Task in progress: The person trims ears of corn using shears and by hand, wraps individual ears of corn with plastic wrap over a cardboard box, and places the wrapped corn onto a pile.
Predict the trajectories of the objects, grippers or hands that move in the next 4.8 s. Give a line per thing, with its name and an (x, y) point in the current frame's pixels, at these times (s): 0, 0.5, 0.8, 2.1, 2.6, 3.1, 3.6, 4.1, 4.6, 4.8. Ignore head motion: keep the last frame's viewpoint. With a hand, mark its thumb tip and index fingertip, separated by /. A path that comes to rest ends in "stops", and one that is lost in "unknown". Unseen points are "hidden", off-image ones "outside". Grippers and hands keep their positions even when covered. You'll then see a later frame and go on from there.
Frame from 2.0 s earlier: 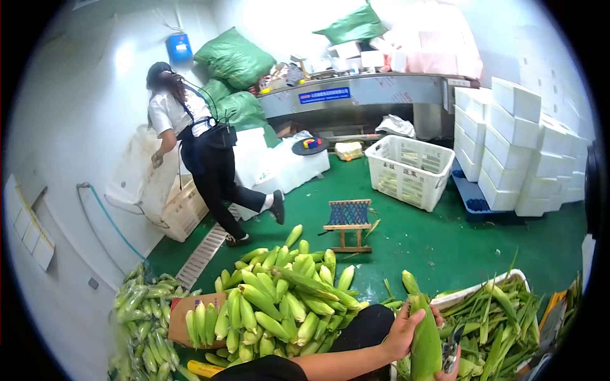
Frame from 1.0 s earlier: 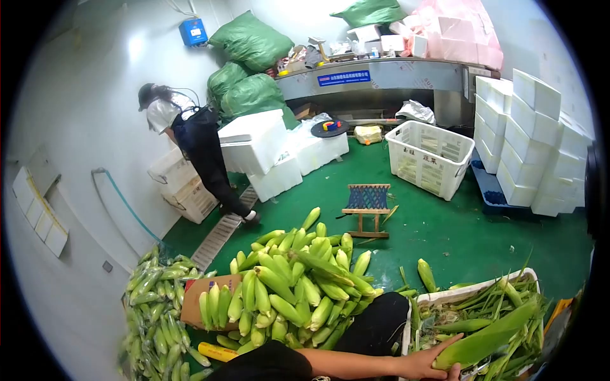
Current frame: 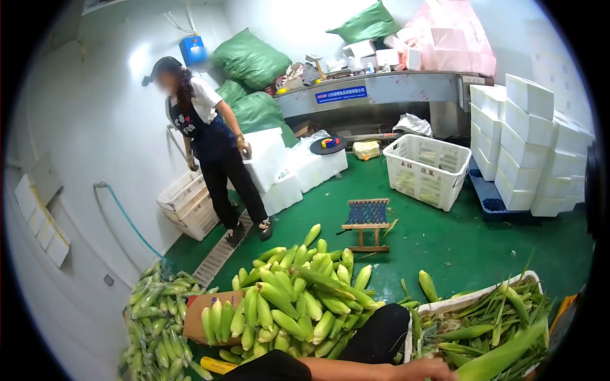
green ear of corn: (496, 359) (477, 353) (472, 353) (462, 352) (401, 321) (307, 298) (342, 295) (342, 295) hidden hidden
green ear of corn with long stalk: (322, 281) (322, 281) (322, 281) (322, 281) (322, 281) (322, 281) (326, 282) (303, 298) (401, 345) (430, 351)
red-handled pruning shears: hidden hidden hidden (474, 373) (447, 349) (458, 365) outside (459, 376) outside outside
left hand: outside/(458, 377) outside outside outside/(453, 346) (393, 342)/(402, 323) (321, 304)/(299, 302) (331, 279)/(320, 288) (287, 281)/(299, 281) (411, 346)/(422, 333) (440, 360)/(445, 343)
right hand: (456, 374)/(453, 364) (456, 376)/(451, 366) (458, 379)/(452, 369) (458, 369)/(485, 359) (430, 352)/(459, 335) (445, 366)/(467, 354) outside/(467, 374) (448, 378)/(466, 369) outside/(440, 374) outside/(453, 368)

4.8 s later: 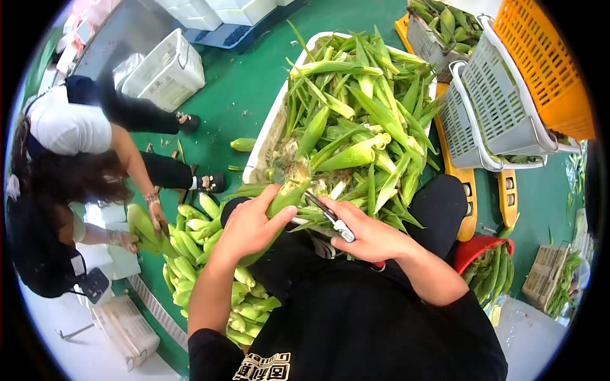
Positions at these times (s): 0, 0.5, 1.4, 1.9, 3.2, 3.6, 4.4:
green ear of corn with long stalk: (274, 214) (282, 212) (275, 252) (259, 234) (227, 194) (273, 160) (278, 195)
red-handled pruning shears: (337, 225) (329, 219) (331, 221) (361, 183) (332, 202) (364, 130) (334, 160)
left hand: (292, 210)/(279, 189) (300, 216)/(282, 193) (289, 212)/(303, 209) (260, 199)/(281, 193) (160, 226)/(156, 199) (201, 188)/(221, 170) (239, 178)/(254, 167)
right hand: (334, 243)/(321, 196) (327, 236)/(317, 193) (340, 232)/(314, 196) (359, 197)/(346, 186) (323, 199)/(313, 199) (338, 149)/(349, 117) (321, 187)/(310, 150)

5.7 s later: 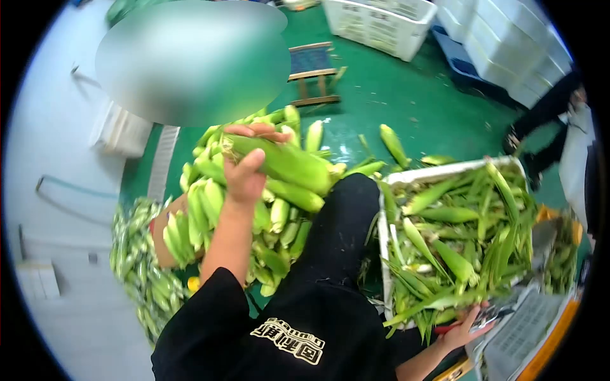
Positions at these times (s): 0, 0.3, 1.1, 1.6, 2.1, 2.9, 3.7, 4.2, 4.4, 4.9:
green ear of corn with long stalk: (281, 162) (185, 172) hidden hidden hidden hidden hidden hidden hidden hidden
red-handled pruning shears: (484, 318) (475, 292) (489, 340) (490, 345) (494, 346) (516, 355) hidden hidden (568, 291) hidden
left hand: (260, 150)/(249, 127) (211, 174)/(214, 166) (443, 234)/(447, 227) (446, 276)/(455, 257) (473, 247)/(482, 230) (479, 238)/(494, 225) outside outside (221, 359)/(221, 346) (196, 257)/(207, 252)
right hand: (479, 309)/(494, 309) (466, 285)/(481, 281) (480, 340)/(489, 334) (474, 353)/(485, 338) (471, 360)/(483, 340) (483, 357)/(485, 344) (536, 324)/(537, 321) (559, 300)/(548, 285) (523, 306)/(511, 284) unknown

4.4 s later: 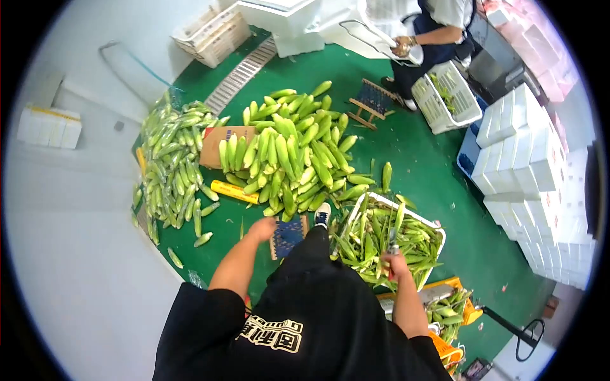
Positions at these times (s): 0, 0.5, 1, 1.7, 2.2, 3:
red-handled pruning shears: (393, 250) (431, 159) (446, 251) (443, 109) (449, 219) hidden
left hand: (276, 227)/(274, 223) (304, 186)/(304, 185) (257, 183)/(258, 183) (313, 105)/(312, 109) (361, 41)/(360, 44) outside/(340, 2)
right hand: (384, 257)/(385, 250) (424, 176)/(419, 165) (453, 243)/(448, 247) (423, 122)/(422, 128) (434, 173)/(429, 174) outside

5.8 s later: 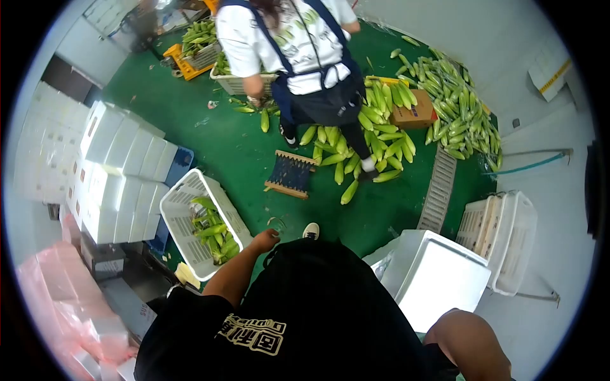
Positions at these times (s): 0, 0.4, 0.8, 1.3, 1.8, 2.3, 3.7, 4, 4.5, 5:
wooden folding stool with blue woven seat: (291, 174) (291, 174) (291, 174) (291, 174) (292, 169) (312, 165) (488, 111) (489, 99) (499, 109) (493, 113)

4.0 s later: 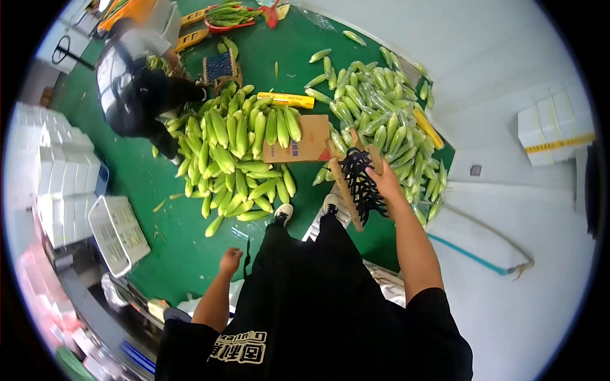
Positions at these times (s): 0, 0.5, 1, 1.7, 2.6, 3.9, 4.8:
wooden folding stool with blue woven seat: (360, 183) (397, 190) (386, 190) (295, 191) (295, 204) hidden hidden
left hand: (244, 252)/(240, 250) (300, 271)/(299, 267) (281, 302)/(282, 301) (258, 237)/(255, 228) (275, 221)/(272, 216) (276, 240)/(273, 240) (283, 217)/(284, 216)
right hand: (366, 169)/(376, 159) (394, 181)/(395, 168) (383, 188)/(384, 175) (291, 203)/(295, 199) (277, 213)/(284, 216) (320, 221)/(332, 219) (342, 224)/(345, 227)

